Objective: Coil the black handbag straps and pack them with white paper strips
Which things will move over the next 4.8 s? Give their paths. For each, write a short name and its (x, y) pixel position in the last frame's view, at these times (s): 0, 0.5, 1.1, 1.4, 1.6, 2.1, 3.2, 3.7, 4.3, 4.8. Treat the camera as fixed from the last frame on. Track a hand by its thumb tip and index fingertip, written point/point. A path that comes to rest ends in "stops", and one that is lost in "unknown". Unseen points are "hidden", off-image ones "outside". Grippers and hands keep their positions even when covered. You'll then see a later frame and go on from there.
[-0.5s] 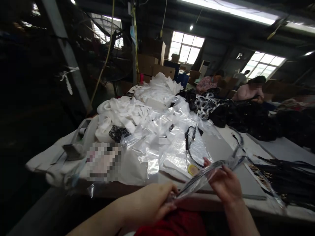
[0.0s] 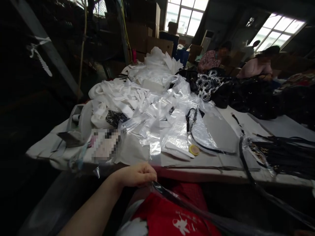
black strap in clear plastic sleeve: (212, 218) (205, 212) (181, 196) (183, 192) (184, 191) (184, 193) (190, 166) (206, 172) (189, 163) (202, 174)
left hand: (159, 178)/(153, 188) (178, 192)/(172, 195) (164, 187)/(162, 197) (162, 190)/(166, 189) (157, 188)/(167, 186) (171, 188)/(169, 202) (169, 151)/(167, 158) (194, 181)/(189, 187) (182, 150)/(189, 161) (200, 183)/(190, 188)

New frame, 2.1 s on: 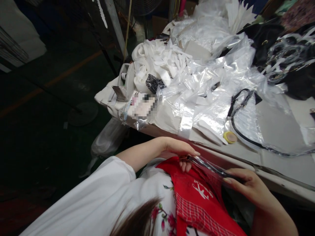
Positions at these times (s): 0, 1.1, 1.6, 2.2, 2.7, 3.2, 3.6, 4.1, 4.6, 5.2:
black strap in clear plastic sleeve: (212, 167) (224, 148) (244, 160) (224, 145) (238, 159) (224, 155) (219, 147) (222, 151) (223, 152) (226, 143)
left hand: (200, 159)/(193, 168) (206, 126)/(203, 132) (227, 162)/(217, 165) (226, 129)/(229, 142) (236, 166)/(219, 166) (229, 143)/(228, 160) (226, 130)/(226, 144) (226, 125)/(225, 130) (227, 132)/(226, 151) (228, 149)/(227, 145)
right hand: (224, 181)/(221, 182) (231, 167)/(227, 166) (262, 168)/(254, 163) (221, 160)/(213, 154) (251, 168)/(243, 162) (224, 161)/(216, 155) (218, 156)/(217, 149) (224, 185)/(210, 185) (233, 165)/(227, 157) unknown

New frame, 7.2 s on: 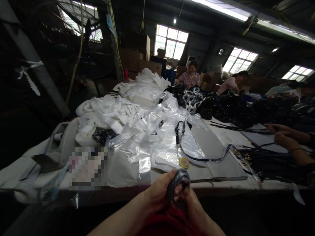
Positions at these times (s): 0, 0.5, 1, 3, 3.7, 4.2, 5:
black strap in clear plastic sleeve: (179, 185) (181, 187) (184, 181) (162, 187) (162, 160) stops
coiled black strap with white paper tie: hidden hidden hidden hidden (163, 126) (161, 128) (172, 130)
left hand: (175, 169)/(184, 186) (179, 182)/(180, 182) (178, 182)/(181, 178) (163, 174)/(165, 182) (168, 149)/(168, 155) stops
right hand: (188, 185)/(178, 192) (183, 185)/(179, 181) unknown

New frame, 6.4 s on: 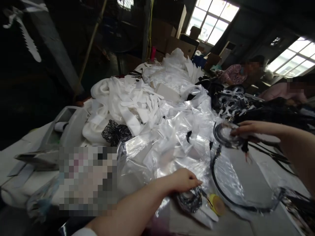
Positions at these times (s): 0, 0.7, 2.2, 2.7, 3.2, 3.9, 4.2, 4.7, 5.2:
black strap in clear plastic sleeve: (190, 199) (205, 201) hidden outside outside outside outside outside outside
left hand: (203, 183)/(196, 189) (218, 188)/(212, 188) unknown
right hand: (241, 120)/(239, 126) (240, 210)/(236, 207) (199, 207)/(197, 203) (203, 210)/(197, 204) (203, 210)/(198, 205) (198, 207)/(194, 203) (197, 208)/(193, 205) (196, 207)/(196, 210) (196, 210)/(192, 207)

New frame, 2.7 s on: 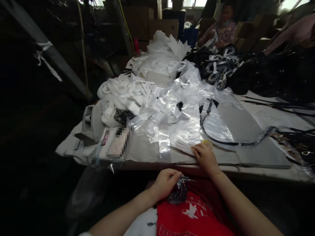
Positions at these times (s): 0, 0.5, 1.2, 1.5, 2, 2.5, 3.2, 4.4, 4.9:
white paper strip: hidden (184, 144) (183, 145) (183, 145) (183, 144) (182, 146) (182, 145) (181, 146) (196, 129)
right hand: (193, 149)/(190, 148) (193, 149)/(191, 148) (189, 148)/(187, 147) (189, 149)/(187, 149) (188, 149)/(189, 151) (188, 150)/(187, 150) (189, 147)/(187, 146) (186, 149)/(185, 148) (197, 133)/(195, 134)

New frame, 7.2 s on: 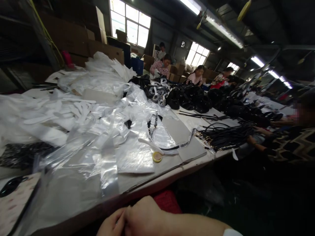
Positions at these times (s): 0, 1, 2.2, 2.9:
black strap in clear plastic sleeve: hidden outside outside (146, 227)
white paper strip: hidden (133, 228) (142, 215) (148, 197)
left hand: (130, 210)/(133, 214) (134, 211)/(139, 220) (144, 202)/(141, 220) (147, 200)/(146, 212)
right hand: (126, 232)/(130, 225) (137, 216)/(142, 217) (145, 204)/(143, 207) (151, 197)/(150, 200)

